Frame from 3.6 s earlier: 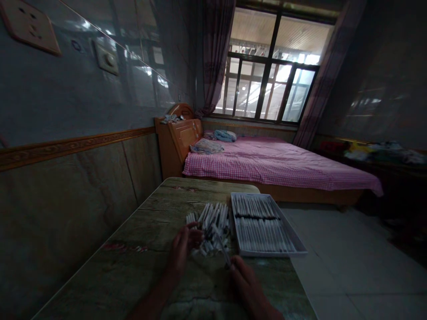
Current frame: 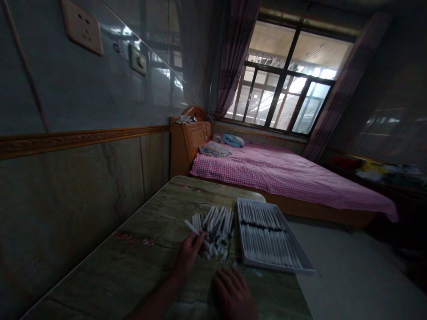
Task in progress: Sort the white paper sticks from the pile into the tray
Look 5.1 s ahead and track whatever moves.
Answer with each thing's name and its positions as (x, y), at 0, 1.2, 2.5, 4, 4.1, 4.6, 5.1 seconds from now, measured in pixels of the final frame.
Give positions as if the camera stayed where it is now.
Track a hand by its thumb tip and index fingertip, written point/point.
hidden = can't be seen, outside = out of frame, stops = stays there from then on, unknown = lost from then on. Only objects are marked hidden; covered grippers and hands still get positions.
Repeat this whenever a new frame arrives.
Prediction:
white pen-like stick: (195, 231) (196, 231) (201, 232) (205, 237) (205, 237) (207, 240) (208, 242)
left hand: (205, 233)/(207, 237) (207, 232)/(203, 234) (212, 235)/(208, 237) (207, 236)/(208, 236) (208, 237)/(208, 237) (211, 242)/(210, 240) (214, 243)/(212, 241)
right hand: (217, 288)/(212, 278) (237, 276)/(232, 265) (237, 278)/(229, 266) (242, 278)/(232, 263) (241, 275)/(233, 267) (240, 277)/(230, 268) (240, 272)/(235, 270)

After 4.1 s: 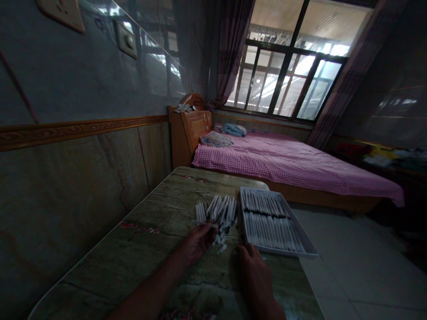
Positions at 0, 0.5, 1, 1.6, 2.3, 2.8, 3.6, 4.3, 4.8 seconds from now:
white pen-like stick: (208, 225) (211, 228) (211, 230) (216, 236) (217, 237) (217, 239) (216, 238) (217, 240) (249, 228)
left hand: (212, 225)/(211, 224) (215, 229)/(214, 227) (218, 231)/(215, 229) (226, 242)/(223, 238) (229, 242)/(225, 240) (234, 250)/(229, 247) (232, 249)/(228, 245) (231, 251)/(228, 247) (233, 260)/(239, 254)
right hand: (244, 259)/(236, 252) (243, 261)/(234, 252) (244, 256)/(239, 255) (238, 249)/(235, 247) (237, 249)/(235, 249) (240, 248)/(234, 243) (238, 249)/(234, 240) (239, 247)/(232, 238) (255, 239)/(251, 230)

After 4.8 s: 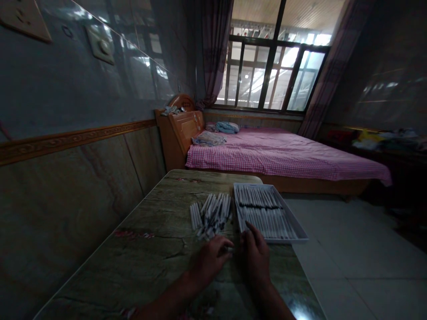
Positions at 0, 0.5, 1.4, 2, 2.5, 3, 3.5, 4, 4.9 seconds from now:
white pen-like stick: (241, 222) (231, 224) (212, 232) (218, 230) (219, 230) (219, 231) (223, 238) (225, 233) hidden
left hand: (227, 254)/(233, 248) (213, 233)/(215, 224) (200, 219)/(197, 219) (206, 223)/(201, 220) (204, 225)/(205, 222) (205, 227)/(209, 225) (208, 231)/(212, 230) (203, 228)/(205, 210) (190, 219)/(193, 211)
right hand: (247, 232)/(244, 223) (239, 237)/(233, 233) (228, 246)/(221, 241) (235, 241)/(229, 236) (236, 241)/(230, 236) (237, 242)/(230, 235) (237, 246)/(231, 246) (234, 246)/(235, 254) (245, 226)/(247, 229)

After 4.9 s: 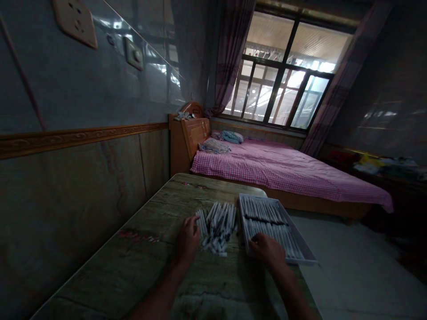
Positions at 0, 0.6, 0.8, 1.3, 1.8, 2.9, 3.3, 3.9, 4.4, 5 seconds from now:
white pen-like stick: hidden hidden hidden (193, 220) (192, 223) (193, 223) (192, 224) (203, 227) (206, 228) (201, 225)
left hand: (196, 227)/(199, 218) (198, 230)/(198, 223) (197, 232)/(198, 225) (190, 235)/(193, 222) (187, 236)/(190, 225) (202, 225)/(198, 224) (198, 224)/(197, 224) (206, 229)/(205, 228) (207, 229)/(207, 228) (194, 224)/(197, 219)
right hand: (252, 240)/(253, 244) (217, 240)/(212, 234) (214, 245)/(207, 241) (231, 258)/(223, 249) (230, 258)/(221, 250) (222, 240)/(217, 240) (233, 233)/(231, 230) (239, 232)/(236, 232) (228, 239)/(226, 232) (216, 241)/(212, 238)

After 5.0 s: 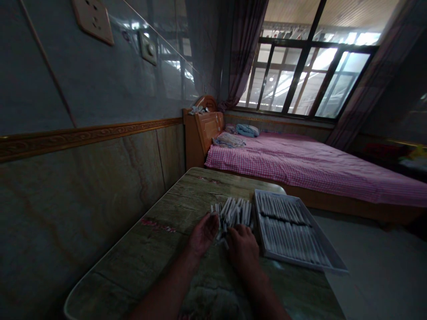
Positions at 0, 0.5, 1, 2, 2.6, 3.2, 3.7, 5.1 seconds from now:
white pen-like stick: (216, 219) (217, 217) (218, 219) (222, 224) stops
left hand: (209, 217)/(211, 213) (213, 218)/(214, 215) (215, 219)/(215, 217) (223, 224)/(221, 222) (225, 225)/(223, 223) (227, 226)/(224, 224) (230, 226)/(225, 223) (233, 226)/(226, 223)
right hand: (231, 237)/(227, 233) (234, 237)/(232, 237) (233, 238)/(229, 240) (241, 234)/(240, 225) (240, 234)/(244, 224) (240, 236)/(242, 227) (241, 236)/(241, 230) (241, 235)/(241, 232)

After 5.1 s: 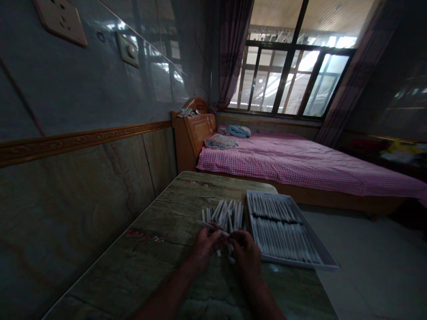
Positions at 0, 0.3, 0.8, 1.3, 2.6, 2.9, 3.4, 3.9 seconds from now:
white pen-like stick: (215, 228) (215, 229) (213, 229) (214, 229) (218, 233) (216, 232) (235, 220) hidden
left hand: (222, 231)/(217, 228) (221, 231)/(217, 228) (221, 231)/(217, 230) (222, 232)/(218, 231) (227, 236)/(222, 234) (226, 235)/(221, 234) (229, 252)/(230, 248) (225, 259)/(232, 259)
right hand: (232, 240)/(232, 236) (232, 240)/(232, 237) (232, 239)/(230, 243) (234, 240)/(230, 248) (234, 241)/(230, 248) (232, 242)/(229, 250) (244, 234)/(243, 246) unknown

